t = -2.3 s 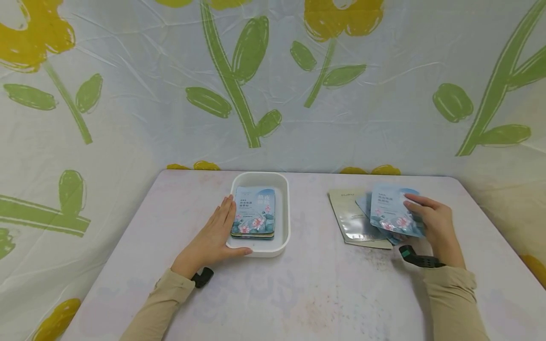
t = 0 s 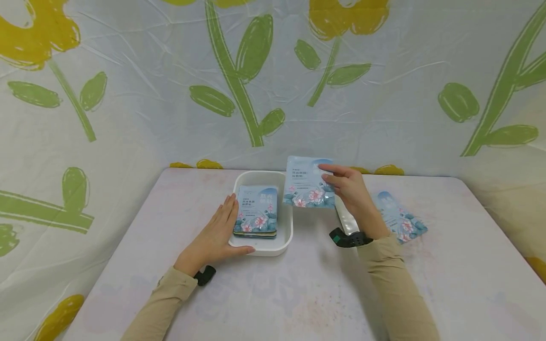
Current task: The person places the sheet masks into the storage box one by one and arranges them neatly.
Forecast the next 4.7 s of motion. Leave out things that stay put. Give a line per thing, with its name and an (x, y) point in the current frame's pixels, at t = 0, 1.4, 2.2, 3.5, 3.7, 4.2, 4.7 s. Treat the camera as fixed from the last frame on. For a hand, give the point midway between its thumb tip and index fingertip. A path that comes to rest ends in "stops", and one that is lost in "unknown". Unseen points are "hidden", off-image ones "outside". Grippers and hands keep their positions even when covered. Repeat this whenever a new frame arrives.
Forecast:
blue floral sheet mask packet: (310, 182) (256, 203) (256, 206) stops
right hand: (330, 171) (275, 193) (275, 198) (313, 179) (332, 174) (374, 175) (406, 191)

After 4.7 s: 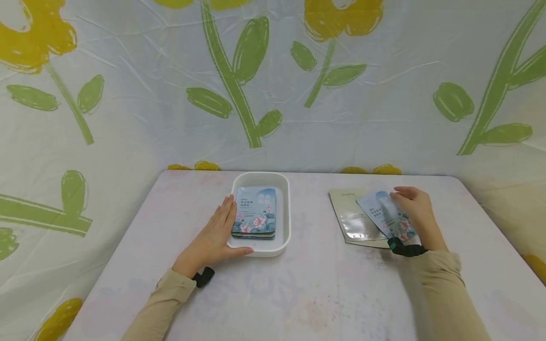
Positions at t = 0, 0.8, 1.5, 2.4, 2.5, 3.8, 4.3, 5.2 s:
blue floral sheet mask packet: (389, 216) (387, 215) (390, 217) (386, 211) (383, 209) (327, 197) (304, 194) (258, 200)
right hand: (403, 190) (400, 207) (405, 205) (403, 199) (401, 197) (351, 186) (327, 183) (283, 190)

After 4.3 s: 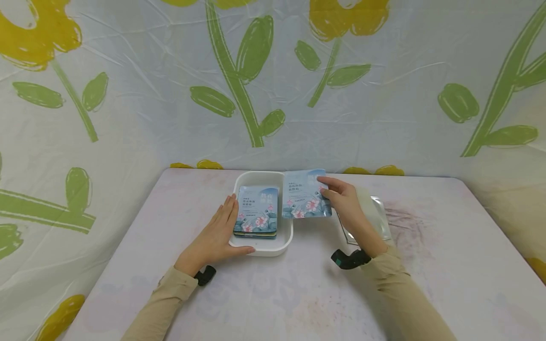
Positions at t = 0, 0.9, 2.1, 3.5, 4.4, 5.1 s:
blue floral sheet mask packet: (306, 194) (261, 200) (256, 208) (256, 213) stops
right hand: (329, 183) (286, 190) (278, 202) (354, 172) (380, 197) (371, 206)

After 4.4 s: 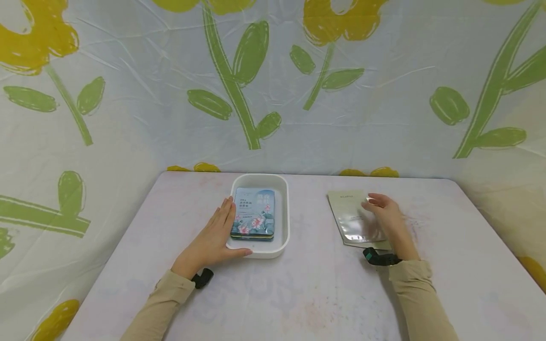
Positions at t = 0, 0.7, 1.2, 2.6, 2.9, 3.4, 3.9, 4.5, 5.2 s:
beige foil sheet mask packet: (356, 217) (356, 217) (355, 216) (341, 209) (332, 199) (314, 191) (292, 187) (261, 196) (253, 203)
right hand: (375, 198) (366, 206) (364, 208) (352, 202) (347, 193) (330, 184) (309, 182) (279, 191) (269, 203)

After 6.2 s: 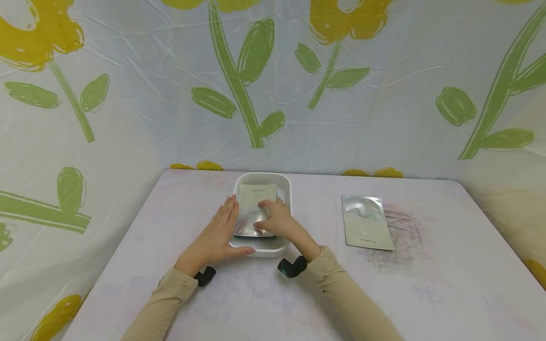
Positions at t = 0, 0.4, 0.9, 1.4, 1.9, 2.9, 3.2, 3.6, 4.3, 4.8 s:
beige foil sheet mask packet: (367, 223) (367, 223) (367, 223) (367, 223) (367, 223) (368, 224) (365, 223) (363, 223) (365, 218) (365, 211)
right hand: (265, 214) (267, 210) (282, 199) (327, 190) (364, 194) (384, 205) (381, 208) (380, 216) (382, 202) (381, 199)

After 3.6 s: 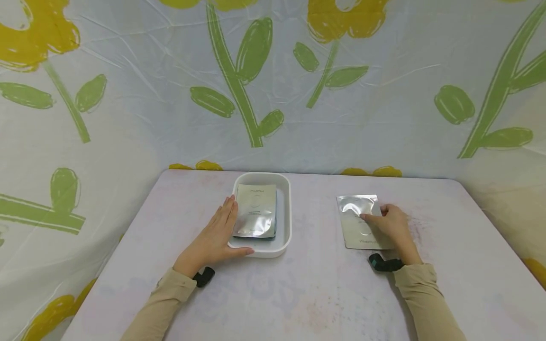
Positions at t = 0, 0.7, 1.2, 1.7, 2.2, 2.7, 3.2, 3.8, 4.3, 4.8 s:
beige foil sheet mask packet: (362, 222) (363, 217) (364, 211) (346, 196) (314, 190) (282, 193) (260, 199) (254, 206) (254, 207) hidden
right hand: (379, 215) (382, 202) (380, 198) (362, 186) (331, 179) (302, 182) (281, 190) (273, 199) (272, 203) unknown

